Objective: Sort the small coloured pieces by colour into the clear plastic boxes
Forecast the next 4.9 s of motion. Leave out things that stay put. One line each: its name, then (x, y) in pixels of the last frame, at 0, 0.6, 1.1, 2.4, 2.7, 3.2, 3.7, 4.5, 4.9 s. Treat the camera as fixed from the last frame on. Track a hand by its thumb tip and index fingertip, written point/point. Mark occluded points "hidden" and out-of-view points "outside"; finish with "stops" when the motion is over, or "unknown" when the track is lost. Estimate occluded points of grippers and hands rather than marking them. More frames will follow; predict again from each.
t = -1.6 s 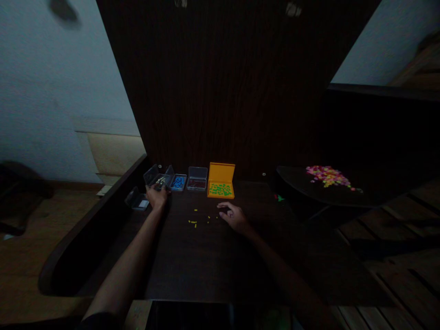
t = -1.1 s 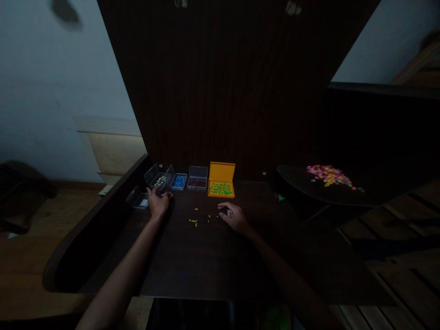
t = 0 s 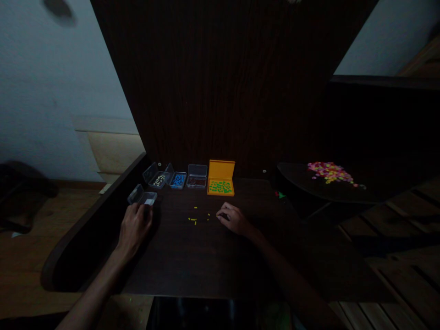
small clear plastic box with white label: (145, 198) (208, 194) (211, 192) (194, 189) (197, 191) (207, 198) (197, 190) stops
left hand: (151, 211)/(150, 211) (202, 205)/(205, 202) (204, 201)/(205, 197) (191, 193)/(188, 180) (195, 196)/(192, 183) (205, 204)/(203, 188) (195, 196)/(192, 183) stops
right hand: (219, 217)/(217, 217) (220, 207)/(219, 198) (219, 194)/(215, 197) (199, 209)/(198, 210) (204, 200)/(204, 201) (209, 199)/(207, 198) (197, 225)/(194, 218) (195, 227)/(196, 219) (194, 224)/(191, 217)

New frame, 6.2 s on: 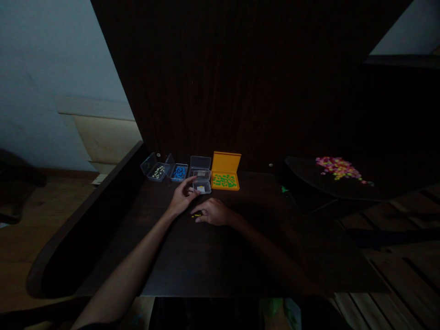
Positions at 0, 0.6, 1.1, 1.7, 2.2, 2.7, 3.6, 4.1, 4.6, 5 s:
small clear plastic box with white label: (201, 185) (202, 185) (202, 186) (203, 186) (213, 194) (214, 196) (206, 187) (206, 187) (206, 188) (209, 191)
left hand: (201, 192)/(197, 178) (201, 192)/(197, 178) (201, 192)/(198, 178) (202, 194)/(198, 179) (213, 201)/(210, 185) (213, 202)/(210, 185) (204, 194)/(200, 179) (205, 194)/(201, 180) (205, 194)/(201, 180) (207, 197)/(204, 182)
right hand: (197, 222)/(191, 215) (195, 223)/(192, 219) (197, 224)/(195, 221) (205, 214)/(204, 208) (218, 198)/(217, 194) (219, 198)/(217, 195) (201, 220)/(200, 215) (201, 217)/(200, 217) (201, 216)/(200, 216) (212, 199)/(211, 198)

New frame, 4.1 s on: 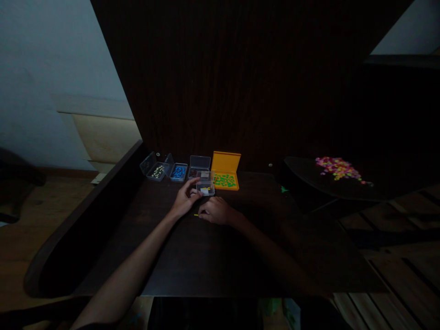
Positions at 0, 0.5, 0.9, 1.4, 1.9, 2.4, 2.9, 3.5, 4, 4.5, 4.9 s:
small clear plastic box with white label: (206, 187) (205, 188) (208, 191) (214, 197) (213, 196) (214, 196) (209, 190) stops
left hand: (204, 194)/(201, 179) (204, 194)/(200, 179) (207, 197)/(204, 182) (214, 204)/(212, 187) (213, 203)/(211, 186) (213, 203)/(211, 186) (207, 197)/(204, 183) stops
right hand: (200, 217)/(199, 216) (200, 216)/(199, 216) (212, 198)/(211, 198) (212, 197)/(211, 195) (213, 198)/(212, 199) (218, 198)/(215, 197) (217, 211)/(214, 212) (216, 211)/(214, 211) stops

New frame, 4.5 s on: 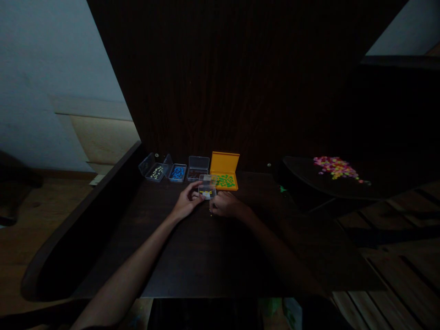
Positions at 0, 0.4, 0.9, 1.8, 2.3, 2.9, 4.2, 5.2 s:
small clear plastic box with white label: (207, 191) (207, 191) (207, 191) (207, 191) (209, 193) (214, 201) (211, 194) (210, 194)
left hand: (206, 197)/(203, 183) (206, 198)/(203, 184) (206, 198)/(203, 184) (206, 198)/(203, 184) (208, 199)/(205, 185) (215, 208)/(213, 191) (210, 201)/(206, 186) (209, 201)/(206, 186)
right hand: (212, 210)/(212, 209) (213, 210)/(212, 209) (213, 211)/(210, 209) (211, 211)/(211, 208) (215, 201)/(214, 201) (212, 205)/(210, 204) (221, 214)/(219, 212) (219, 215)/(219, 215)

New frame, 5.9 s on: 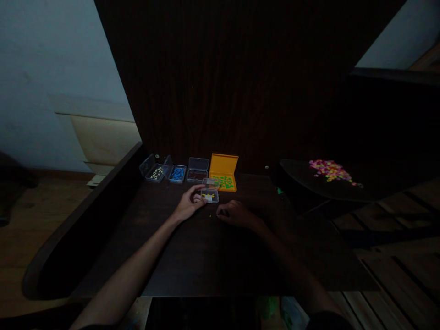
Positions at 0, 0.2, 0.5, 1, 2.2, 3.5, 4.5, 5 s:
small clear plastic box with white label: (210, 194) (210, 194) (210, 195) (210, 194) (212, 200) (216, 201) (215, 206) (213, 206)
left hand: (209, 201)/(205, 188) (209, 201)/(205, 188) (209, 201)/(205, 188) (209, 201)/(206, 188) (212, 207)/(210, 191) (213, 209)/(206, 185) (211, 211)/(218, 198) (211, 212)/(218, 205)
right hand: (220, 217)/(218, 216) (219, 216)/(218, 216) (214, 215)/(213, 216) (213, 219)/(211, 218) (218, 203)/(216, 206) (219, 212)/(222, 189) (218, 213)/(216, 200) (218, 213)/(213, 200)

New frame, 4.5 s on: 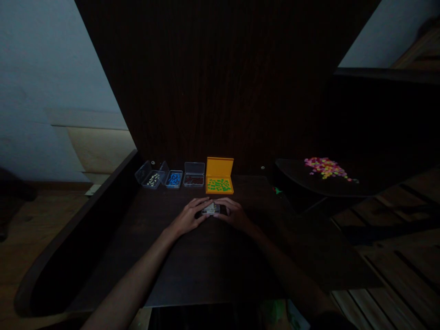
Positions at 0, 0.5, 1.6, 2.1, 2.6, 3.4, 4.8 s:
orange case of green pieces: (219, 181) (219, 181) (219, 181) (219, 181) (219, 179) (218, 184) (232, 180)
left hand: (208, 215)/(215, 202) (208, 216)/(215, 208) (208, 216)/(216, 207) (209, 216)/(212, 199) (209, 205)/(208, 191) (212, 208)/(203, 185) (209, 205)/(206, 191)
right hand: (215, 217)/(213, 204) (215, 216)/(211, 204) (215, 217)/(210, 205) (227, 180)/(222, 173) (228, 165)/(226, 158) (227, 191)/(223, 190) (235, 188)/(227, 181)

